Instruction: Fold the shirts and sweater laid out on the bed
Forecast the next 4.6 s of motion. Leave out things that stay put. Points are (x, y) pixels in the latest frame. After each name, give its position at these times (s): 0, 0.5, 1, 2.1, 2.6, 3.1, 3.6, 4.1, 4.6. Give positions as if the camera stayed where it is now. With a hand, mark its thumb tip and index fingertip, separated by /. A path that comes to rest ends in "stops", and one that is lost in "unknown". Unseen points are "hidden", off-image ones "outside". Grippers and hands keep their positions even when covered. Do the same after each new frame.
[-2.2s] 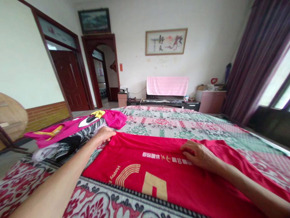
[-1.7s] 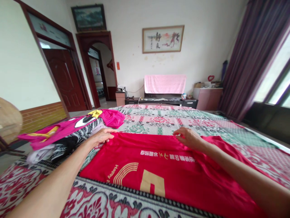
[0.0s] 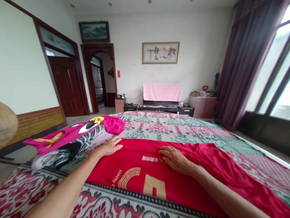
red T-shirt with gold print: (172, 171) (172, 171) (167, 173) (177, 175) (182, 178) (176, 175) (174, 175) (178, 175) (178, 175)
left hand: (123, 146)/(123, 140) (131, 148)/(131, 140) (150, 154)/(151, 147) (196, 154)/(199, 156) (194, 153)/(195, 153) (195, 165)/(194, 164) (194, 165)/(193, 163) (197, 163)/(182, 154) (196, 162)/(181, 151)
right hand: (164, 157)/(157, 154) (167, 158)/(160, 153) (222, 155)/(214, 150) (217, 161)/(208, 148) (222, 160)/(214, 158) unknown

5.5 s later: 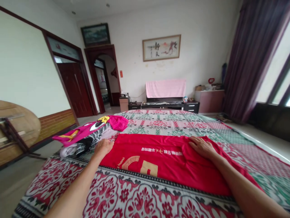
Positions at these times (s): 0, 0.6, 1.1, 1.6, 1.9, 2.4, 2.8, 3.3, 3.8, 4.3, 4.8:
red T-shirt with gold print: (167, 159) (167, 159) (167, 159) (151, 151) (155, 152) (159, 151) (175, 154) (176, 153) (177, 157) stops
left hand: (114, 141)/(112, 146) (118, 142)/(114, 146) (118, 140)/(113, 145) (113, 152)/(107, 152) (113, 152)/(110, 152) (117, 147)/(114, 148) (136, 153)/(135, 154) (141, 148)/(141, 152) (133, 146)/(133, 147) (133, 146)/(133, 145) (135, 147)/(136, 144)
right hand: (189, 142)/(188, 138) (190, 142)/(189, 138) (167, 141)/(162, 136) unknown

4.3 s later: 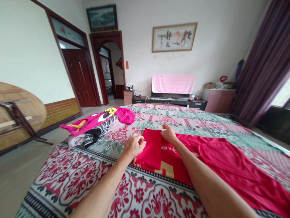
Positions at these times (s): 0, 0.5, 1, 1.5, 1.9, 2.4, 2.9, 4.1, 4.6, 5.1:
right hand: (162, 133)/(161, 126) (162, 134)/(160, 127) (170, 153)/(158, 149) (163, 156)/(156, 152) (159, 152)/(154, 150) (160, 153)/(156, 152) (161, 157)/(156, 153) (157, 169)/(157, 164) (156, 168)/(156, 163) (158, 165)/(156, 163)

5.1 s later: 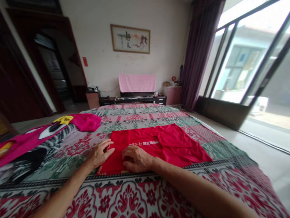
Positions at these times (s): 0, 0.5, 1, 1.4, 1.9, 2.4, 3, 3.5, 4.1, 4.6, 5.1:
red T-shirt with gold print: (152, 148) (152, 148) (152, 148) (152, 148) (155, 144) (156, 144) (157, 143) (160, 143) (157, 143) (157, 143) (153, 145)
left hand: (111, 148)/(112, 144) (107, 146)/(104, 150) (108, 147)/(105, 149) (118, 155)/(116, 156) (121, 161)/(121, 160) (117, 165)/(118, 167) (122, 162)/(123, 164) (127, 162)/(128, 164) (118, 152)/(114, 142) (108, 150)/(103, 153) (109, 165)/(100, 170)
right hand: (123, 164)/(121, 162) (122, 135)/(117, 136) (124, 128)/(121, 127) (132, 129)/(129, 129) (128, 131)/(129, 133) (128, 132)/(127, 133) (129, 130)/(128, 129) (131, 130)/(131, 127) (126, 135)/(126, 134) (125, 131)/(123, 132) (109, 134)/(113, 134)

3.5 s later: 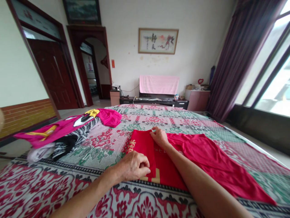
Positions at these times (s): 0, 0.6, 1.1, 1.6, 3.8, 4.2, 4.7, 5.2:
red T-shirt with gold print: (187, 156) (183, 156) (183, 156) (178, 156) (192, 161) (190, 159) (195, 162) (194, 163)
left hand: (147, 169)/(148, 171) (137, 155)/(134, 142) (129, 149)/(123, 152) (128, 167)/(121, 169) (164, 159)/(165, 155) (166, 151)/(164, 152) (159, 173)/(162, 164) (157, 175)/(165, 165)
right hand: (152, 133)/(152, 129) (147, 137)/(146, 136) (146, 133)/(144, 133) (129, 133)/(133, 133) (174, 138)/(172, 133) (177, 136)/(177, 132) (178, 152)/(174, 151) (181, 151)/(176, 151)

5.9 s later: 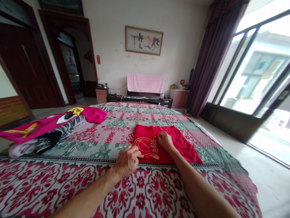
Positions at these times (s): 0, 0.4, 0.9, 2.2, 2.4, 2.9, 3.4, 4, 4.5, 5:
red T-shirt with gold print: (161, 144) (161, 144) (160, 144) (163, 144) (163, 144) (163, 144) (163, 143) (139, 142) (148, 142) (152, 143)
left hand: (134, 157)/(140, 158) (140, 157)/(142, 158) (141, 157)/(144, 156) (142, 157)/(146, 152) (138, 150)/(142, 146) (138, 150)/(137, 150) (138, 152)/(137, 154) (112, 137)/(111, 136) (137, 133)/(139, 131) (155, 148)/(157, 146)
right hand: (159, 137)/(156, 138) (159, 131)/(156, 132) (155, 131)/(154, 129) (156, 128)/(156, 127) (152, 129)/(150, 127) (148, 130)/(146, 128) (137, 133)/(138, 131) (127, 122)/(127, 125) (145, 118)/(145, 119) (155, 128)/(156, 124)

